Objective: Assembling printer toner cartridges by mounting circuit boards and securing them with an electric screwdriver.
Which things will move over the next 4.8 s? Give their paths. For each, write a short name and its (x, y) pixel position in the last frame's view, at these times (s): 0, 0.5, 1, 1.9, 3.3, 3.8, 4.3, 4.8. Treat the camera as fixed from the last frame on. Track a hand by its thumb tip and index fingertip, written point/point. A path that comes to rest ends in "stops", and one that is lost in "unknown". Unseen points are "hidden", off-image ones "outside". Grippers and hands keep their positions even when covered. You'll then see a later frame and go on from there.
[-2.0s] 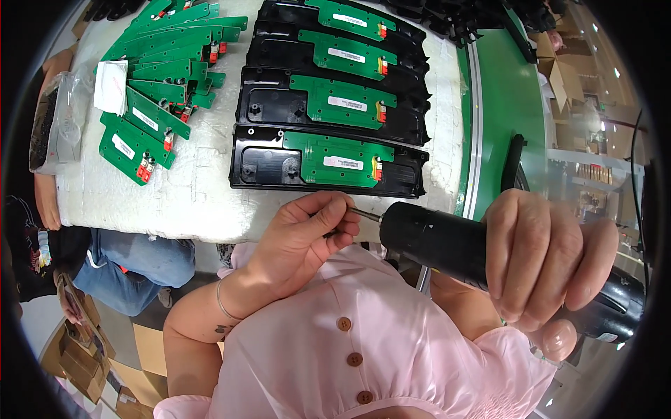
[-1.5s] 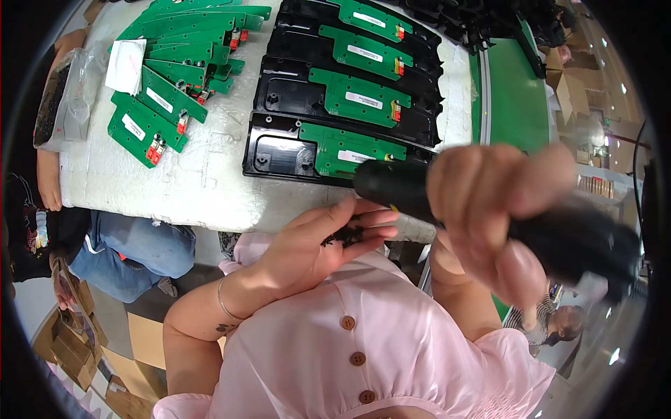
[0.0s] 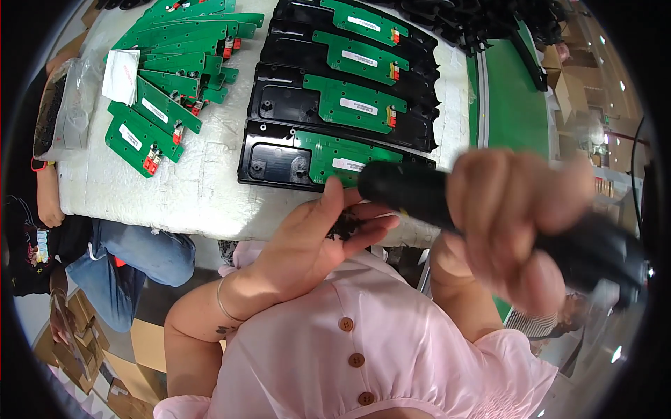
black electric screwdriver: (503, 222) (480, 141) (490, 161) (519, 241) (510, 200) (539, 227) (531, 240) (495, 125)
handful of small black screws: (344, 226) (320, 221) (324, 217) (331, 211) (227, 212) (317, 194) (337, 193) (336, 238)
left hand: (335, 182)/(374, 191) (342, 214)/(359, 214) (321, 189)/(335, 186) (321, 170)/(339, 185) (212, 178)/(238, 164) (325, 160)/(345, 155) (324, 149)/(340, 164) (342, 201)/(369, 204)
right hand: (527, 269)/(554, 208) (463, 141)/(451, 81) (485, 179)/(496, 114) (551, 337)/(599, 264) (575, 237)/(583, 189) (579, 301)/(616, 252) (560, 338)/(594, 281) (488, 127)/(474, 70)

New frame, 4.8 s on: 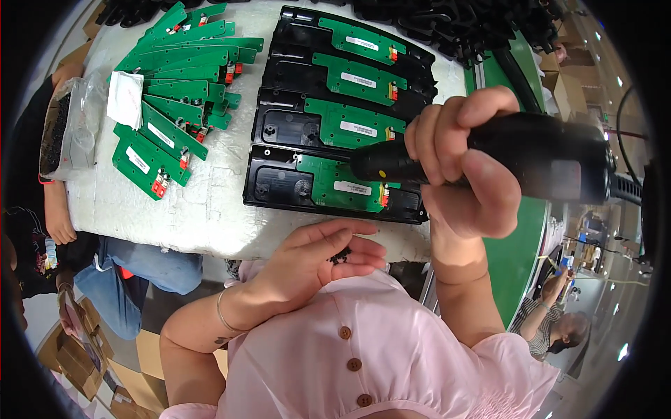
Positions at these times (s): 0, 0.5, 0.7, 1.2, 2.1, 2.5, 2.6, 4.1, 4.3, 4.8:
black electric screwdriver: (488, 159) (467, 131) (467, 136) (506, 267) (422, 130) (399, 121) (398, 110) (466, 135) (470, 130) (472, 134)
handful of small black screws: (340, 257) (313, 234) (309, 230) (320, 228) (339, 226) (336, 226) (337, 224) hidden hidden hidden
white tissue pack: (125, 100) (125, 100) (125, 100) (125, 100) (125, 100) (125, 100) (125, 100) (90, 94) (48, 125) (49, 141)
left hand: (345, 222)/(370, 224) (339, 221)/(351, 226) (331, 220)/(345, 224) (325, 202)/(335, 202) (349, 197)/(371, 190) (343, 192)/(367, 185) (342, 191)/(365, 185) (79, 108)/(70, 101) unknown
right hand: (481, 161)/(469, 104) (447, 134)/(433, 90) (427, 139)/(421, 96) (545, 357)/(583, 293) (390, 141)/(377, 78) (326, 136)/(335, 80) (319, 131)/(332, 78) (464, 156)/(484, 126) (471, 156)/(493, 128) (396, 215)/(402, 183)

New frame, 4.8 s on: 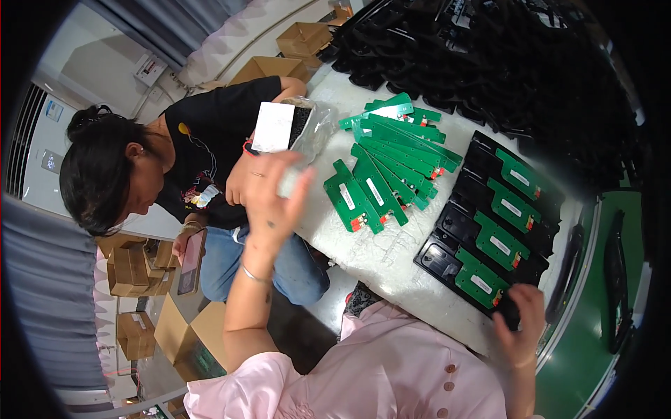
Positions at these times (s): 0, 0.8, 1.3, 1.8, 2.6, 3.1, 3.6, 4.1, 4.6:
black housing with green circuit board: (471, 281) (480, 240) (469, 267) (503, 252) (483, 295) hidden hidden hidden hidden
black housing with green circuit board: (492, 245) (502, 229) (480, 279) hidden hidden hidden hidden hidden hidden
black housing with green circuit board: (503, 207) (503, 207) (509, 184) (512, 166) (495, 281) outside hidden hidden hidden
black housing with green circuit board: (514, 176) (514, 176) (514, 176) (520, 163) hidden hidden hidden hidden hidden
left hand: (318, 176)/(306, 161) (484, 258)/(513, 224) (473, 288)/(508, 258) (487, 283)/(516, 253) (452, 266)/(497, 252) (544, 3)/(538, 2) outside outside outside
right hand: (500, 314)/(514, 291) (527, 249)/(531, 231) (521, 207)/(522, 186) (533, 196)/(537, 153) (482, 311)/(497, 258) outside/(561, 418) unknown

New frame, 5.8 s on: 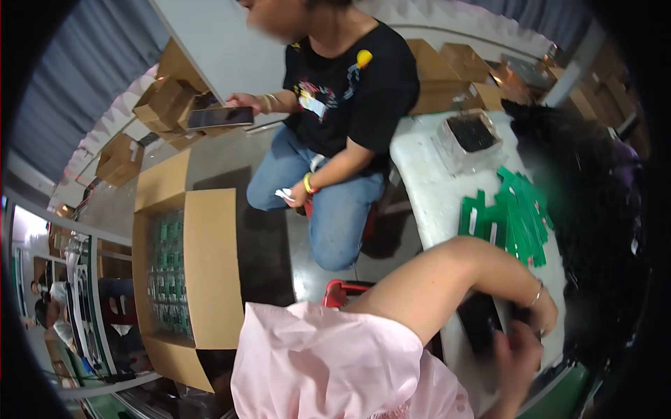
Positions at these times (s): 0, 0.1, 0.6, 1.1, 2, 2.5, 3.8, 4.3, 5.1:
black housing with button row: hidden hidden hidden hidden (512, 342) (513, 343) (494, 343) stops
black housing with button row: hidden hidden hidden hidden (535, 328) (536, 327) (524, 333) (520, 329) (520, 329)
left hand: (536, 333)/(541, 333) (535, 341)/(541, 330) (508, 341)/(529, 328) (483, 368)/(521, 352) (504, 329)/(534, 315) (521, 300)/(537, 292) (503, 334)/(535, 313) (513, 322)/(545, 301) (573, 295)/(579, 296)
right hand: (504, 338)/(517, 325) (552, 333)/(555, 330) (551, 333)/(550, 324) (550, 337)/(553, 334) (543, 347)/(553, 338) (538, 365)/(544, 358) unknown

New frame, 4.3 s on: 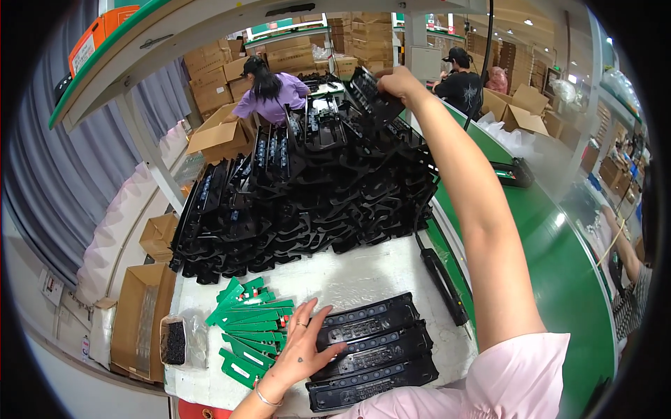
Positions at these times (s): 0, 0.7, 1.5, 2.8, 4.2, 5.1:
black housing with button holes: (373, 96) (354, 271) (351, 294) stops
dark rubber button strip: hidden hidden hidden (346, 317) (351, 284) (361, 284)
left hand: (342, 348)/(328, 309) (330, 270)/(336, 253) (327, 261)/(292, 233) (326, 322)/(326, 320) (332, 288)/(333, 284) (332, 291)/(343, 284)
right hand: (378, 88)/(369, 78) (360, 106)/(355, 104) (351, 104)/(346, 104) (378, 311)/(361, 304) (366, 277)/(367, 272) (388, 276)/(375, 272)

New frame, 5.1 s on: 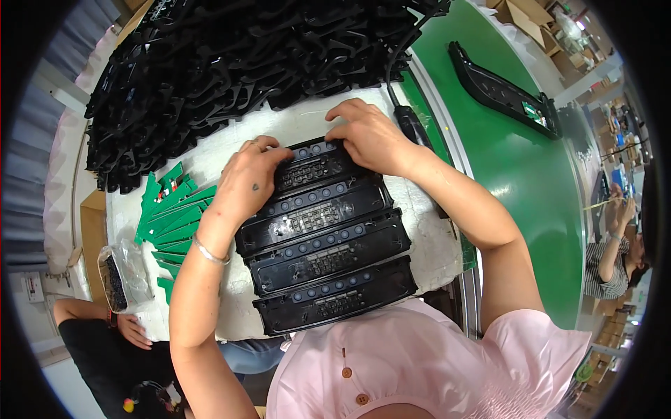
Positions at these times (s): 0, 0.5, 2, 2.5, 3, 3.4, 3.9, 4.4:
dark rubber button strip: (312, 151) (303, 152) (293, 161) stops
bunch of green circuit boards: hidden hidden (175, 313) (180, 321) (194, 323) (160, 342) (171, 332) (185, 295)
green circuit board: hidden hidden hidden hidden hidden hidden (195, 313) (210, 275)
left hand: (272, 165)/(288, 153) (260, 168)/(263, 160) (194, 310)/(161, 303) (192, 295)/(144, 297) (212, 324)/(188, 315) (205, 337)/(171, 333) (179, 344)/(174, 304) (167, 266)/(181, 240)
right hand: (351, 140)/(331, 134) (361, 145)/(338, 137) (208, 272)/(178, 251) (176, 275)/(169, 261) (207, 301)/(207, 284) (192, 308)/(170, 303) (192, 312)/(168, 291) (239, 287)/(226, 256)

